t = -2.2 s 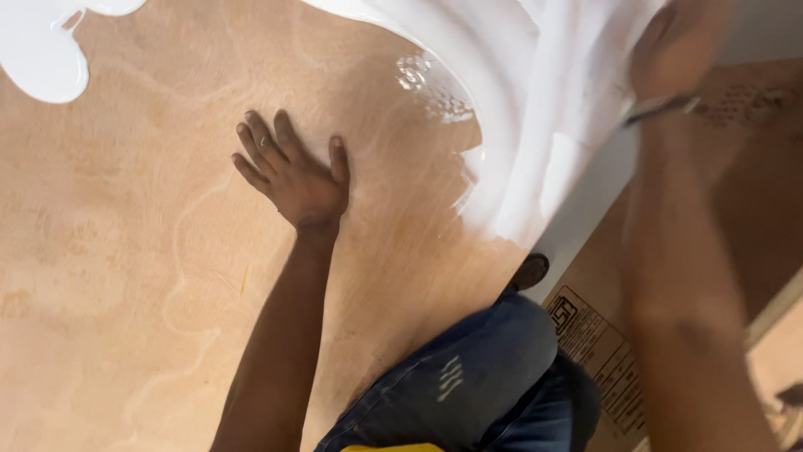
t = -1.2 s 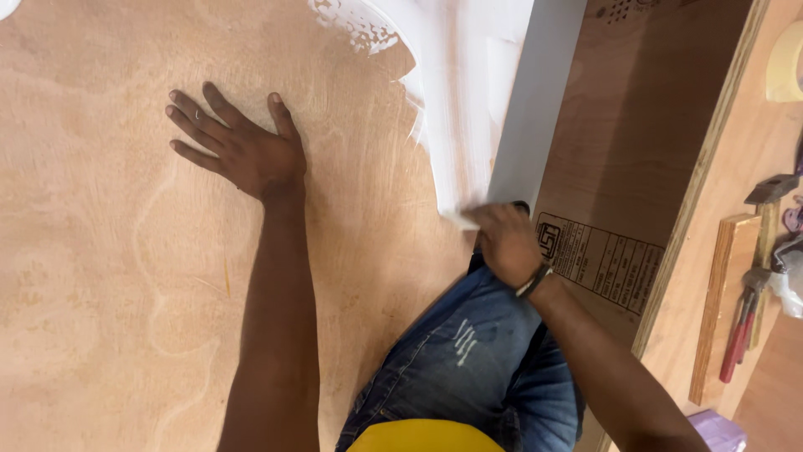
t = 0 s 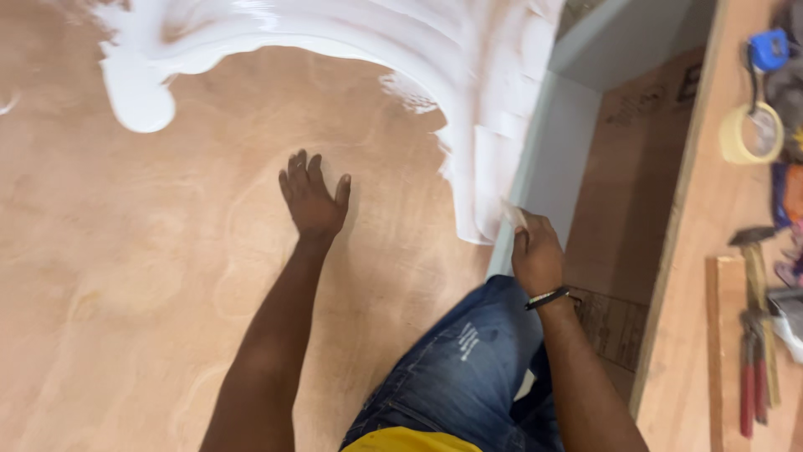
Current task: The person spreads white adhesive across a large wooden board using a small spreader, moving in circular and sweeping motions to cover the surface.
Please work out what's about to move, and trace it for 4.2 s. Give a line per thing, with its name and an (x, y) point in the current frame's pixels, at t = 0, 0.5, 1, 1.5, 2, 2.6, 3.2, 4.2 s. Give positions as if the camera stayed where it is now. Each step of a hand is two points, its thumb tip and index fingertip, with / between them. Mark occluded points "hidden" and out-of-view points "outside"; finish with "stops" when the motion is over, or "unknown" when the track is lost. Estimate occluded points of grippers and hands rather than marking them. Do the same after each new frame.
small white spreader: (513, 215) (511, 104) (145, 66) (349, 68) (457, 218) (487, 180) (178, 85) (435, 249)
left hand: (340, 176)/(308, 155) (201, 177)/(156, 181) (199, 171)/(156, 176) (196, 170)/(153, 174) (200, 183)/(150, 183) (233, 193)/(209, 196) stops
right hand: (521, 227)/(515, 208) (507, 114)/(517, 110) (184, 79)/(182, 75) (354, 78)/(348, 71) (474, 226)/(463, 210) (487, 199)/(485, 197) (202, 103)/(200, 93) (439, 264)/(445, 238)

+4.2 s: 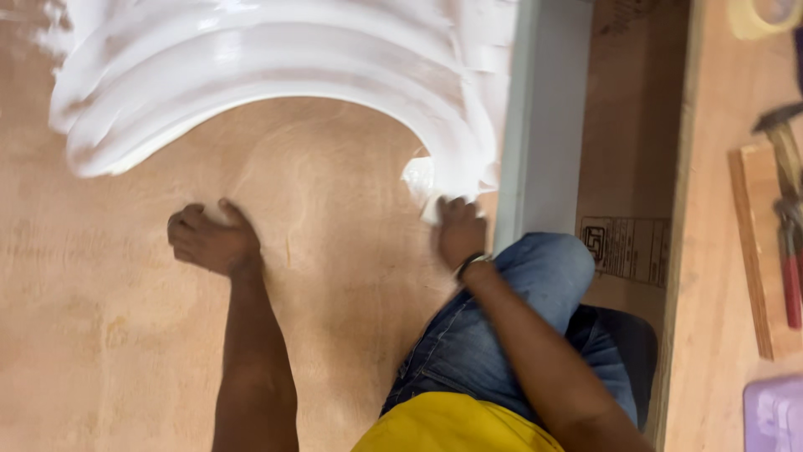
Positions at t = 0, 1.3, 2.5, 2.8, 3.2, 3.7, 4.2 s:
small white spreader: (434, 210) (456, 62) (473, 179) (396, 87) (104, 185) (359, 125) (408, 282)
left hand: (225, 198)/(200, 206) (258, 195)/(219, 204) (259, 198)/(215, 207) (267, 195)/(220, 198) (272, 199)/(224, 203) (260, 194)/(219, 196) (261, 196)/(217, 194)
right hand: (442, 224)/(443, 197) (472, 83)/(464, 68) (473, 194)/(479, 174) (395, 100)/(402, 93) (136, 181)/(126, 172) (369, 138)/(358, 130) (427, 295)/(412, 268)

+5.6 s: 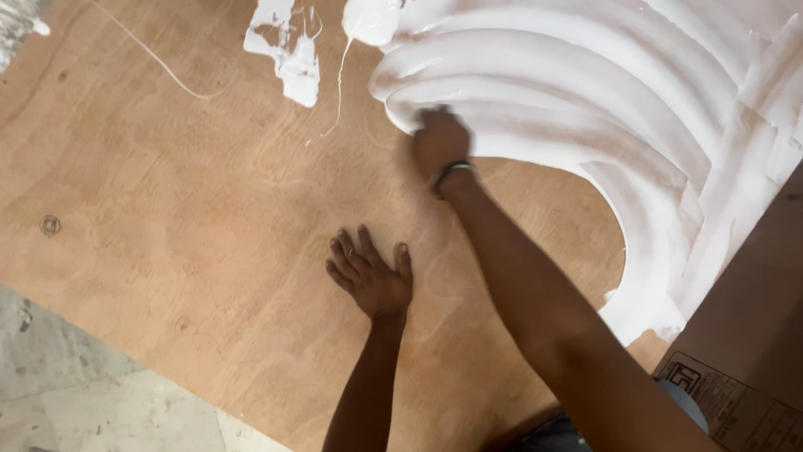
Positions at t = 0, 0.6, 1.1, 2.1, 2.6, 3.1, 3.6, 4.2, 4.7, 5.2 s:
small white spreader: (424, 113) (570, 178) (550, 345) (598, 25) (301, 110) (625, 183) (579, 362) (691, 146) (657, 294) (638, 378)
left hand: (404, 246)/(360, 229) (401, 244)/(360, 230) (391, 242)/(353, 232) (358, 227)/(324, 219) (356, 227)/(324, 218) (350, 228)/(321, 222) (439, 228)/(397, 220) (523, 254)/(487, 234) (521, 253)/(490, 234) (525, 256)/(495, 238)
right hand: (421, 133)/(422, 123) (581, 192)/(566, 185) (552, 361)/(565, 338) (599, 40)/(605, 41) (319, 108)/(311, 107) (630, 187)/(621, 178) (594, 380)/(585, 356) (705, 162)/(695, 145) (670, 313)/(664, 290) (663, 397)/(655, 380)

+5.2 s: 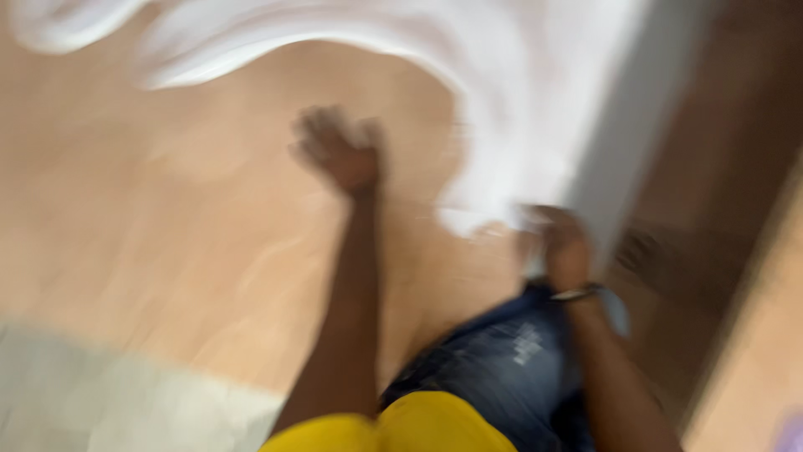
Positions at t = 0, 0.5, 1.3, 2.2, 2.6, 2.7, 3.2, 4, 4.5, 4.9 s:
small white spreader: (521, 216) (528, 203) (541, 179) (507, 9) (447, 216) (453, 217) (502, 169) (241, 80) (482, 143) (454, 217)
left hand: (374, 121)/(334, 108) (362, 117)/(320, 103) (362, 111)/(317, 100) (360, 117)/(316, 107) (355, 117)/(315, 105) (355, 117)/(316, 104) (288, 151)/(259, 140) (260, 158)/(225, 153) (262, 158)/(225, 152) (247, 173)/(209, 163)
right hand: (544, 226)/(537, 213) (464, 152)/(453, 139) (564, 194)/(553, 174) (511, 23)/(510, 10) (463, 223)/(446, 202) (478, 224)/(463, 202) (512, 187)/(511, 174) (270, 78)/(254, 68) (489, 154)/(486, 139) (476, 222)/(475, 210)

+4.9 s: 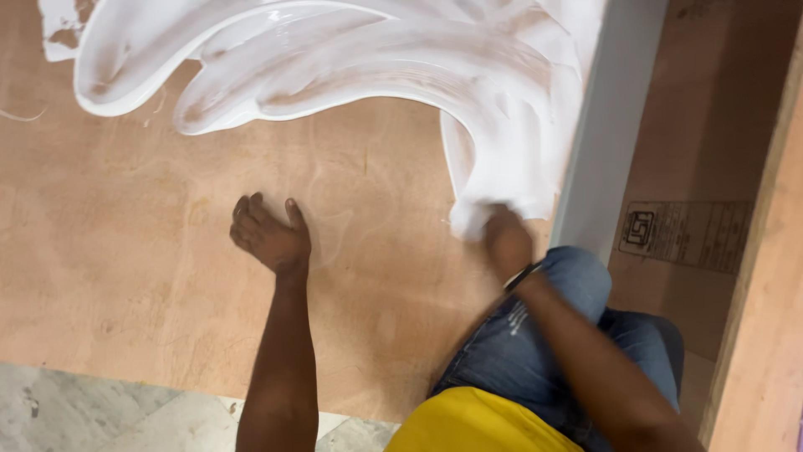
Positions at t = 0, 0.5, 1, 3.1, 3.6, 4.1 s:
small white spreader: (477, 220) (372, 70) (256, 147) hidden (549, 248) (505, 193)
left hand: (291, 202)/(258, 198) (278, 204)/(240, 204) (280, 207)/(244, 205) (377, 217)/(337, 214) (375, 218)/(334, 215) (379, 212)/(338, 212)
right hand: (497, 221)/(495, 210) (372, 86)/(380, 70) (263, 147)/(256, 144) unknown

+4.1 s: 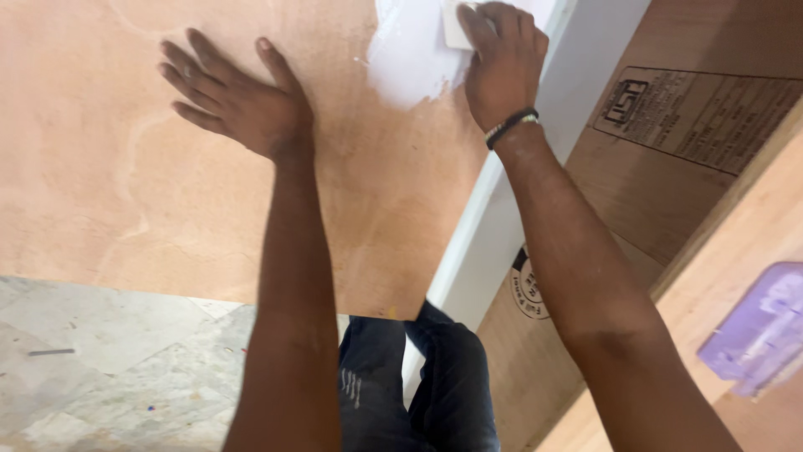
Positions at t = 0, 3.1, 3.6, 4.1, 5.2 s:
left hand: (258, 40)/(184, 32) (176, 121)/(122, 115) (181, 118)/(134, 109) (204, 113)/(135, 105) (207, 124)/(124, 120)

